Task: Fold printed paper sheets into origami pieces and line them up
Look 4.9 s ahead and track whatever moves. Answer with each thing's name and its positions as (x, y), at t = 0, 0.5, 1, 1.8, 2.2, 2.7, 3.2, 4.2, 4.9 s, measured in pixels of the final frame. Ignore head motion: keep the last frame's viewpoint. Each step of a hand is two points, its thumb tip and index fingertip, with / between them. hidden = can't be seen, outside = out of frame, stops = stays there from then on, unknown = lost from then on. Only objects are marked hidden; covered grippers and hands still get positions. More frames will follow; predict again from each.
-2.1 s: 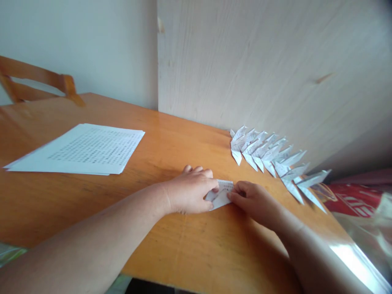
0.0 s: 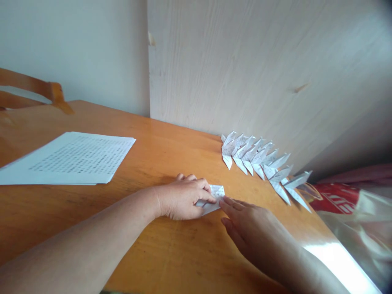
right hand: (228, 221)/(216, 207) (215, 225)/(216, 202) (215, 229)/(211, 210) (212, 231)/(209, 212) (211, 230)/(206, 214) (210, 232)/(202, 218) (208, 234)/(201, 221) (207, 236)/(195, 221) (205, 233)/(194, 221)

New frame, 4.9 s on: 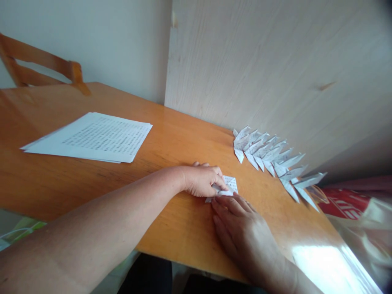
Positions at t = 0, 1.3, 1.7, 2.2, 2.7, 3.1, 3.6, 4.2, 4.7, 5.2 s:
right hand: (219, 215)/(208, 204) (211, 215)/(208, 213) (218, 222)/(206, 205) (210, 217)/(205, 209) (237, 201)/(232, 201) (241, 193)/(242, 200) (240, 193)/(243, 199) (238, 195)/(239, 200) (230, 197)/(231, 202) (231, 197)/(233, 202)

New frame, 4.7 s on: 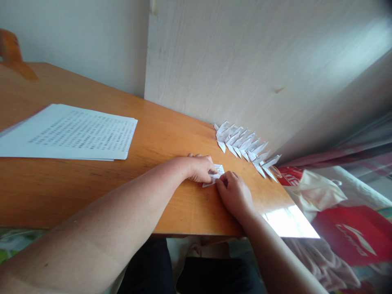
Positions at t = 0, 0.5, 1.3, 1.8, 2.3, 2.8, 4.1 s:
right hand: (220, 181)/(221, 184) (221, 180)/(223, 184) (216, 183)/(218, 187) (215, 183)/(216, 188) (212, 184)/(213, 188) (207, 187)/(208, 188) (225, 182)/(220, 183)

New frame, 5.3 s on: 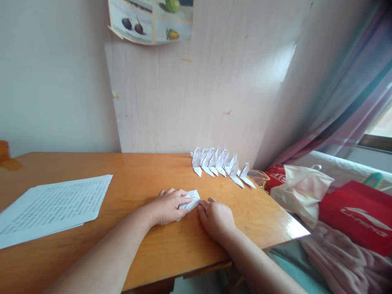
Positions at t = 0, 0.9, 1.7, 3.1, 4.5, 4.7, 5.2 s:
printed paper origami crane: (245, 174) (245, 174) (245, 174) (246, 174) (220, 178) (217, 186) (205, 190)
left hand: (188, 211)/(196, 203) (189, 213)/(198, 208) (187, 210)/(197, 201) (189, 197)/(192, 197) (196, 190)/(196, 190) (206, 199)/(198, 189) (204, 196)/(199, 195)
right hand: (201, 206)/(202, 211) (204, 204)/(205, 212) (212, 201)/(208, 195) (245, 174)/(244, 167) unknown

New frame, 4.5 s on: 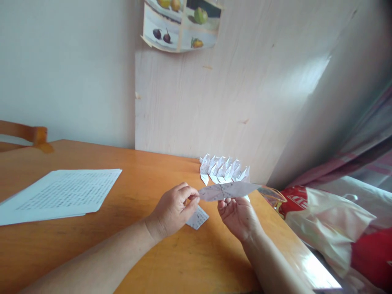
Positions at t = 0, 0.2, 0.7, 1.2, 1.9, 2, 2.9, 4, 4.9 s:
printed paper origami crane: (228, 192) (222, 199) (209, 202) (206, 200) (222, 200) (234, 197) (263, 191) (259, 190) (259, 190)
left hand: (199, 200)/(199, 200) (209, 213)/(202, 199) (207, 209)/(202, 207) (206, 213)/(202, 204) (193, 212)/(199, 191) (192, 211)/(199, 192) (191, 206)/(197, 194) (193, 207)/(198, 195) (194, 208)/(198, 196)

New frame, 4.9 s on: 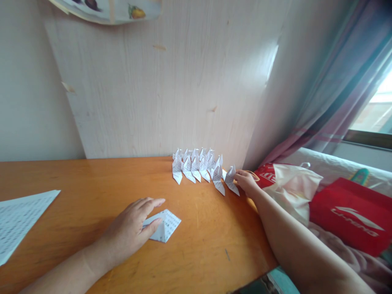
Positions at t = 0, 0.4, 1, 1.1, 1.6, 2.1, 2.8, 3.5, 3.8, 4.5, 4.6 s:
left hand: (159, 218)/(164, 202) (159, 218)/(163, 201) (158, 218)/(163, 202) (158, 219)/(163, 202) (158, 219)/(163, 202) (158, 218)/(163, 202) (155, 210)/(160, 200) (146, 204)/(153, 198) (149, 208)/(154, 205) (155, 226)/(155, 215) (155, 226)/(155, 216)
right hand: (233, 177)/(232, 177) (232, 174)/(231, 174) (232, 171)/(232, 170) (232, 171)/(232, 170) (231, 173)/(230, 174) (241, 174)/(239, 172) (205, 189)/(201, 189) (183, 190)/(180, 189) (180, 197)/(176, 196) (174, 207)/(170, 209) (174, 208)/(169, 210)

